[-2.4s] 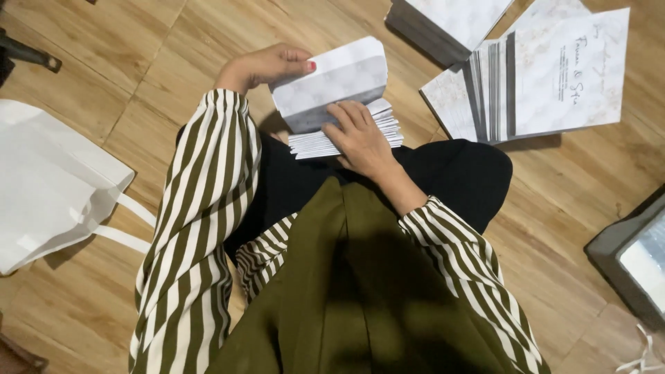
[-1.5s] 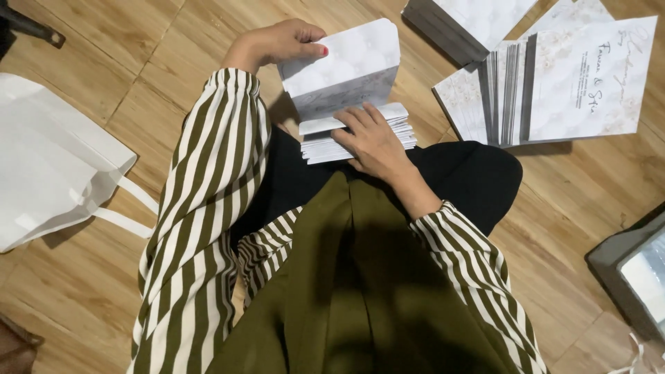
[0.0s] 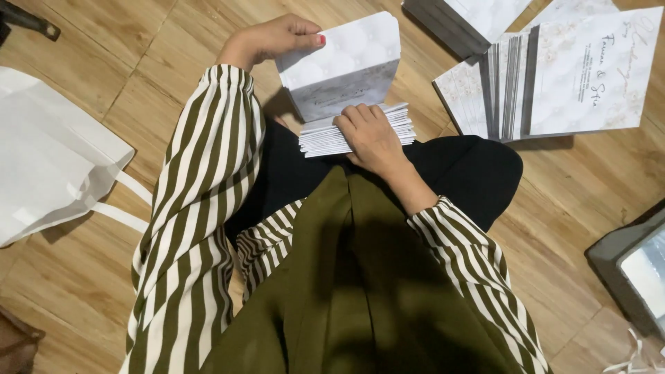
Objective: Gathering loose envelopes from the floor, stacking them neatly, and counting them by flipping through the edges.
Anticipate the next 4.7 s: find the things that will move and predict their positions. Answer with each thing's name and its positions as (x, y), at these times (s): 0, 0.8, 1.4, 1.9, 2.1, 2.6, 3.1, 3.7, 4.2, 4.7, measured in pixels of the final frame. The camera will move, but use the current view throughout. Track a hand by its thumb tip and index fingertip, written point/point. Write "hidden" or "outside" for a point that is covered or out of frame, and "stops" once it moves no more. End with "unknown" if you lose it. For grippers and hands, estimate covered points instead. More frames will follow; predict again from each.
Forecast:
left hand: (321, 41)/(320, 51) (322, 82)/(329, 80) (316, 41)/(312, 54) (324, 78)/(331, 80) (323, 70)/(326, 73) (312, 28)/(312, 40) (322, 69)/(329, 73) (329, 50)/(326, 61) (325, 37)/(314, 52) (305, 77)/(306, 54)
right hand: (348, 142)/(340, 120) (345, 145)/(340, 128) (345, 141)/(335, 110) (343, 139)/(337, 119) (346, 147)/(343, 132) (347, 137)/(337, 118) (343, 134)/(347, 124) (339, 146)/(333, 123) (340, 149)/(328, 97) (338, 150)/(344, 87)

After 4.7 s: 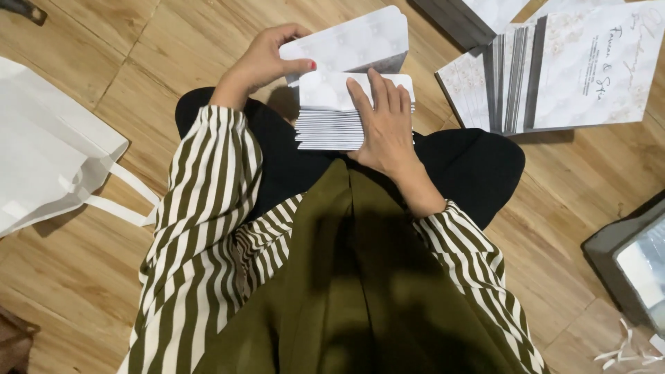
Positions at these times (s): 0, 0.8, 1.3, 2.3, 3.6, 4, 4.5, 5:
stack of white envelopes: (348, 93) (351, 96) (352, 116) (354, 116) (351, 112) (350, 115) (349, 105) (350, 116)
left hand: (311, 69)/(312, 45) (295, 72)/(294, 41) (307, 104)/(312, 86) (330, 77)/(330, 83) (324, 80)/(331, 85) (328, 77)/(333, 78) (319, 59)/(327, 62) (327, 83)/(334, 86)
right hand: (344, 145)/(352, 80) (345, 146)/(353, 101) (338, 141)/(357, 125) (353, 159)/(357, 131) (350, 146)/(353, 133) (354, 157)/(349, 132) (350, 143)/(347, 105) (348, 146)/(353, 130)

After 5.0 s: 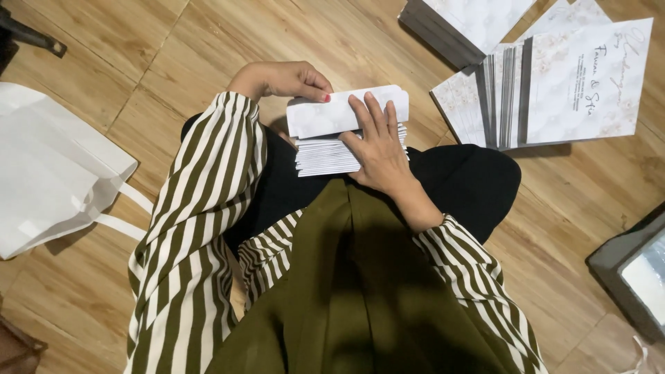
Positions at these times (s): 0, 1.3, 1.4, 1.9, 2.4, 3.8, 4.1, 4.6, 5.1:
left hand: (323, 102)/(330, 105) (319, 95)/(326, 100) (319, 96)/(325, 98) (312, 51)/(307, 63) (323, 81)/(329, 82) (320, 94)/(326, 95) (319, 88)/(322, 88) (316, 78)/(318, 81) (315, 97)/(319, 100)
right hand: (344, 160)/(348, 144) (343, 161)/(347, 142) (350, 167)/(344, 140) (350, 164)/(345, 139) (351, 162)/(339, 128) (334, 154)/(335, 131) (345, 163)/(336, 136) (338, 162)/(337, 118) (339, 158)/(335, 130)

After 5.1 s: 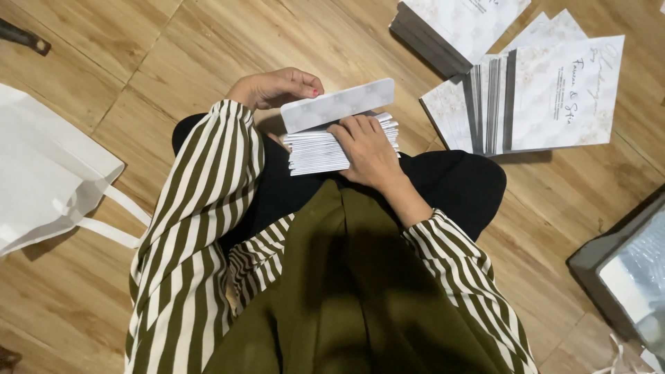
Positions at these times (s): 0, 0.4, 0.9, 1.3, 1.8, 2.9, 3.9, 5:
stack of white envelopes: (337, 130) (334, 126) (339, 134) (340, 125) (338, 127) (356, 112) (363, 113) (362, 123)
left hand: (313, 96)/(317, 99) (309, 90)/(313, 96) (319, 112)/(314, 112) (306, 94)/(315, 95) (309, 78)/(312, 84) (320, 133)/(321, 77) (332, 129)/(335, 99) (336, 135)/(333, 111)
right hand: (336, 156)/(333, 128) (327, 161)/(332, 134) (345, 152)/(337, 124) (344, 155)/(336, 126) (344, 166)/(334, 133) (359, 132)/(356, 103) (380, 127)/(383, 95) (394, 146)/(393, 110)

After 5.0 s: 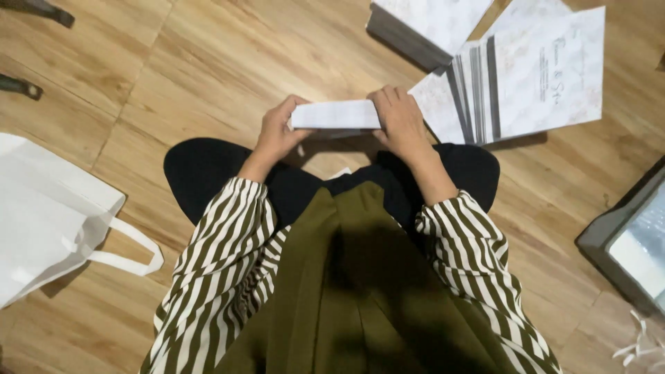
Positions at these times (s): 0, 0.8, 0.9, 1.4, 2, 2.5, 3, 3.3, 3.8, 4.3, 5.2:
stack of white envelopes: (341, 116) (340, 108) (340, 110) (342, 110) (338, 108) (330, 105) (337, 98) (328, 94) stops
left hand: (317, 132)/(310, 109) (313, 119)/(300, 92) (314, 123)/(298, 98) (311, 128)/(301, 101) (320, 120)/(321, 98) (345, 117)/(317, 90) (353, 107)/(324, 82) (340, 101)/(316, 73) (333, 98)/(318, 69) (333, 101)/(319, 72) (332, 91)/(321, 71)
right hand: (377, 135)/(370, 100) (370, 123)/(377, 95) (372, 126)/(375, 96) (378, 126)/(377, 95) (360, 111)/(351, 91) (355, 115)/(340, 83) (341, 120)/(345, 86) (344, 131)/(354, 104) (350, 130)/(345, 116) (352, 129)/(347, 114) (351, 124)/(346, 118)

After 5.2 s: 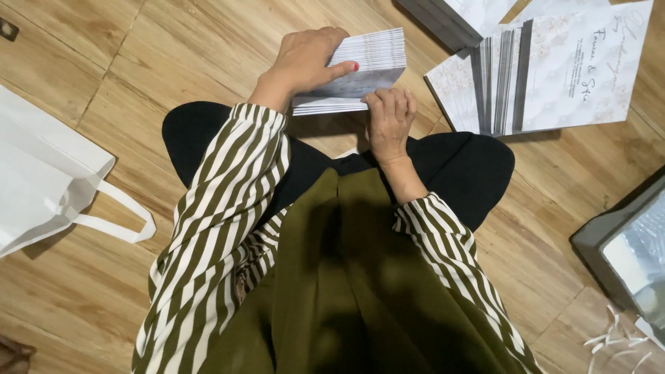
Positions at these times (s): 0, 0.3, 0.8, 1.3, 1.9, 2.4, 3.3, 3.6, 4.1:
left hand: (354, 64)/(343, 41) (352, 64)/(344, 37) (349, 61)/(344, 38) (349, 61)/(344, 39) (344, 60)/(344, 39) (342, 60)/(345, 38) (338, 63)/(342, 39) stops
right hand: (370, 102)/(367, 95) (371, 93)/(367, 75) (367, 94)/(366, 75) (367, 93)/(367, 75) (367, 93)/(365, 83) (366, 96)/(364, 71) (365, 89)/(363, 70) (363, 94)/(362, 84) (366, 88)/(361, 62)

